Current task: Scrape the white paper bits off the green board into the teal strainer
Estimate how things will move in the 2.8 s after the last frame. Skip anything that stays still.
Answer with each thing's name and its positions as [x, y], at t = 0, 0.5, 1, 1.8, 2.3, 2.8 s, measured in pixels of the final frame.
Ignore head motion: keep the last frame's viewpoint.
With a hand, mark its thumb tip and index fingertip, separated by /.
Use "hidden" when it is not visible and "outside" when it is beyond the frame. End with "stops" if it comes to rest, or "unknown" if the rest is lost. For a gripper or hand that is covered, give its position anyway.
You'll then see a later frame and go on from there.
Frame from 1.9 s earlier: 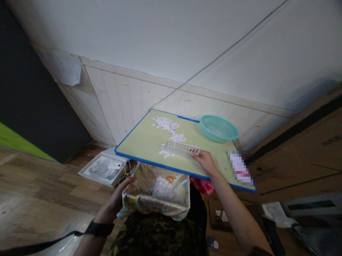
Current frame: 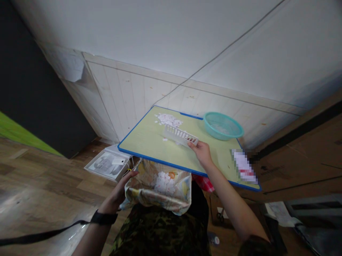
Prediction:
white slotted plastic scraper: [181, 136] [184, 156] [195, 140] [182, 146] [190, 150] [191, 148]
right hand: [188, 144]/[186, 144] [192, 160]/[190, 159] [202, 147]/[201, 145] [193, 150]/[190, 148] [199, 154]/[197, 152] [200, 154]/[197, 153]

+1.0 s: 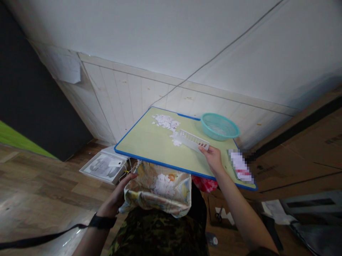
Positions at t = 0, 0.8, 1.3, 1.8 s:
white slotted plastic scraper: [192, 141] [180, 148] [188, 151] [188, 149]
right hand: [199, 148]/[198, 146] [190, 151]/[188, 149] [197, 155]/[194, 153] [198, 155]/[195, 154]

